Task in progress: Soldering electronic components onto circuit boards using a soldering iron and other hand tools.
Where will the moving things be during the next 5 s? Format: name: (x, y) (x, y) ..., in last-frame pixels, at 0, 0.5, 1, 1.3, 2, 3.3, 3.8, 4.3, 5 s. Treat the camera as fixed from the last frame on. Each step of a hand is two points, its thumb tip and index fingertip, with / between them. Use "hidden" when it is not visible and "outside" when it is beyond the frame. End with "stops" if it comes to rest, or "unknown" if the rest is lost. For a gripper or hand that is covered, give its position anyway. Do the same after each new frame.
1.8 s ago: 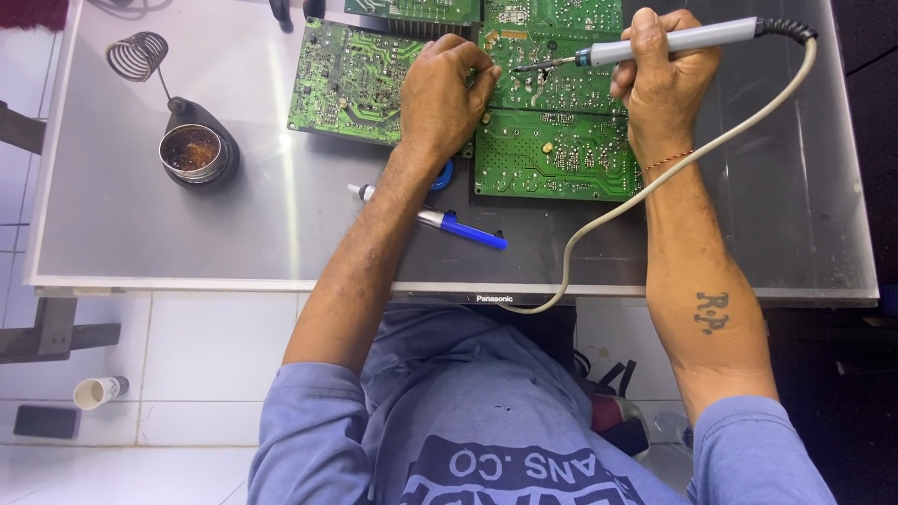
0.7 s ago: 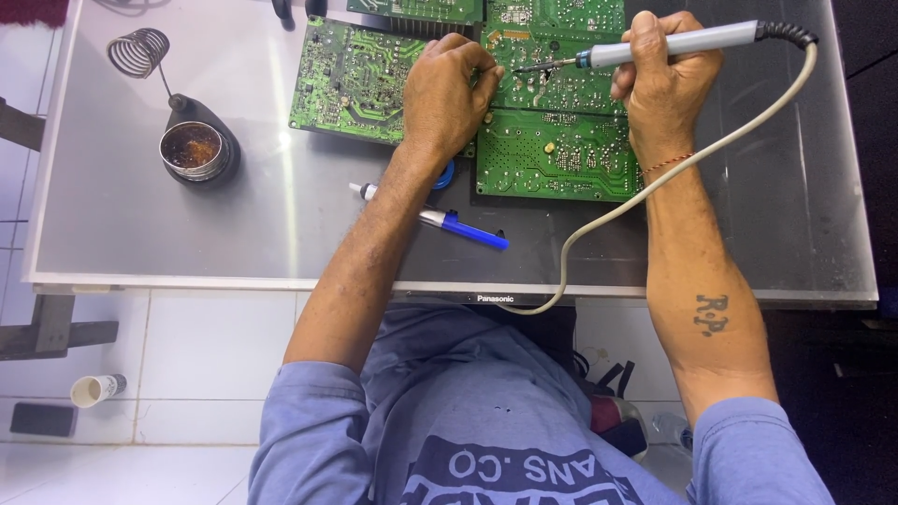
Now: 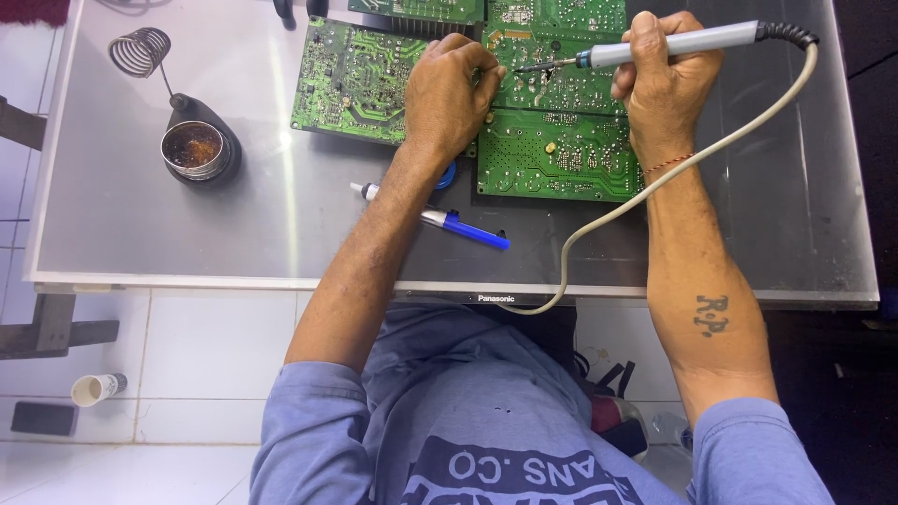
grey corded soldering iron: (675, 43) (677, 44) (675, 44) (676, 44) (675, 44) (673, 44) (683, 43) (697, 21) (717, 31)
left hand: (503, 68)/(493, 69) (504, 68)/(493, 69) (505, 70)/(494, 68) (504, 71)/(494, 68) (504, 70)/(494, 67) (505, 70)/(495, 68) (501, 62)/(491, 68) (488, 59)/(479, 68) (489, 75)/(476, 85)
right hand: (642, 17)/(637, 47) (643, 15)/(636, 44) (641, 15)/(636, 45) (642, 17)/(636, 45) (643, 16)/(637, 44) (642, 16)/(635, 43) (655, 9)/(641, 38) (684, 3)/(675, 13) (687, 7)/(681, 37)

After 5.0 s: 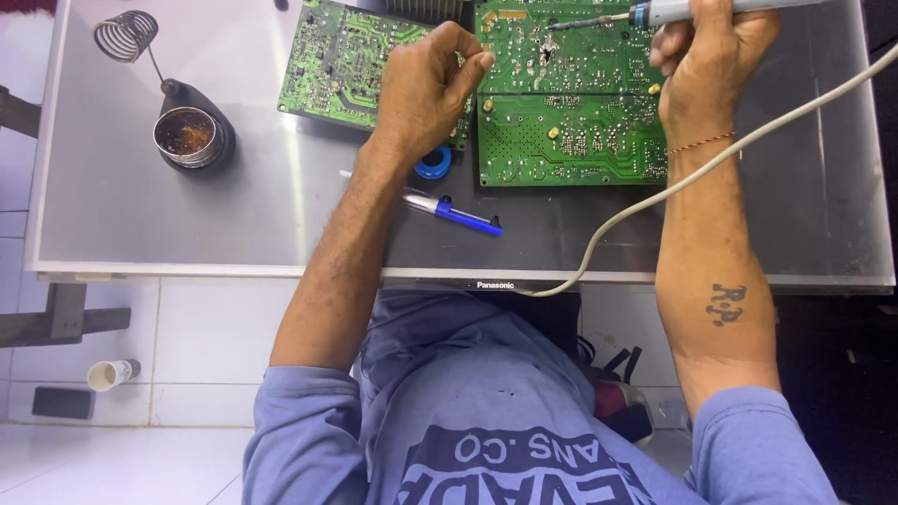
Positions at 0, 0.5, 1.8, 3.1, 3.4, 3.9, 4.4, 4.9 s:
grey corded soldering iron: (732, 3) (701, 9) (680, 15) stops
left hand: (489, 55)/(475, 66) (493, 28)/(492, 37) (504, 28)/(496, 37) (508, 33)/(499, 37) stops
right hand: outside/(694, 10) outside/(660, 14) outside/(636, 24) outside/(628, 23) outside/(627, 25) outside/(626, 28) outside/(634, 14) outside/(629, 15)

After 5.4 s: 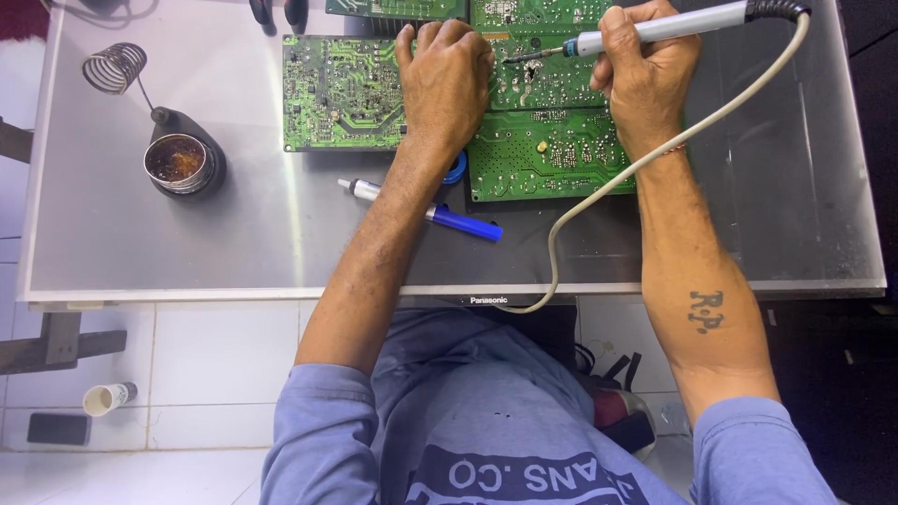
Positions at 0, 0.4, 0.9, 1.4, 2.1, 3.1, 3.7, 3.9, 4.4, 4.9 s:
right hand: (608, 11)/(608, 34) (609, 9)/(608, 35) (612, 8)/(611, 30) (611, 10)/(609, 33) (616, 6)/(612, 28) (625, 3)/(611, 24) (613, 7)/(610, 34) stops

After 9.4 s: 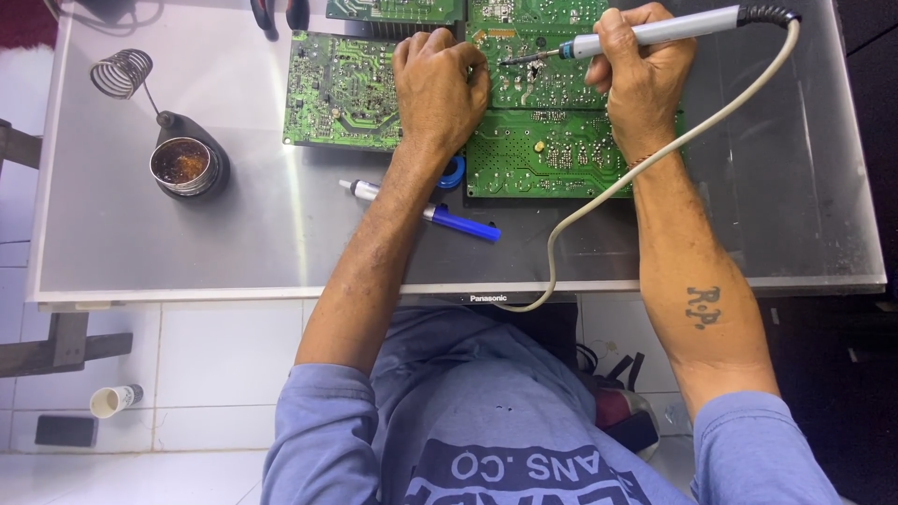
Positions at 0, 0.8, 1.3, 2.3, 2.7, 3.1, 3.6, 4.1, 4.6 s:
left hand: (482, 64)/(480, 64) (484, 63)/(481, 63) (484, 64)/(482, 64) (481, 64)/(482, 65) (470, 39)/(467, 47) (465, 51)/(468, 48) (466, 67)/(471, 66) (468, 74)/(473, 74) (467, 62)/(467, 67)
right hand: (606, 13)/(602, 35) (607, 12)/(604, 36) (605, 14)/(603, 37) (606, 12)/(602, 36) (625, 4)/(611, 27) (616, 5)/(608, 29) (617, 10)/(611, 28) stops

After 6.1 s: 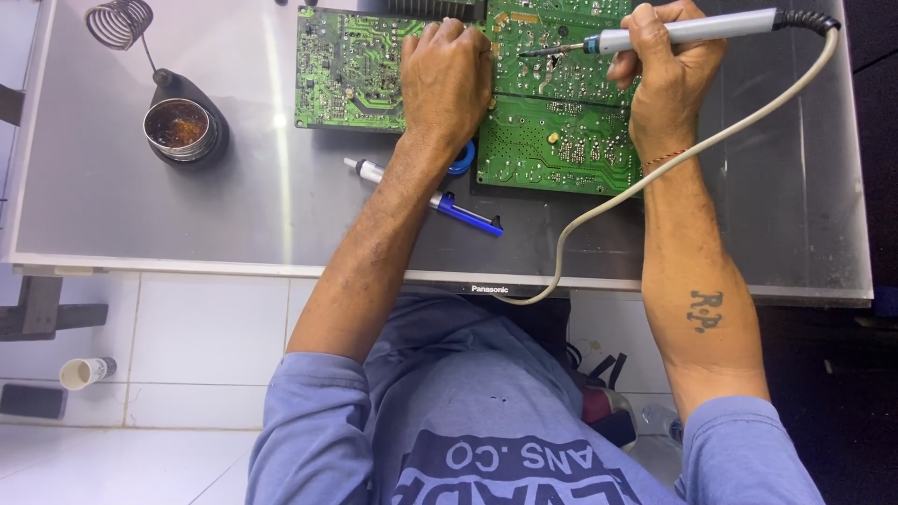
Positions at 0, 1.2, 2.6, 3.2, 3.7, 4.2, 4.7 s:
left hand: (489, 50)/(482, 53) (491, 50)/(484, 52) (493, 50)/(487, 51) (492, 49)/(486, 53) (474, 36)/(474, 39) (472, 46)/(473, 49) (483, 46)/(479, 50)

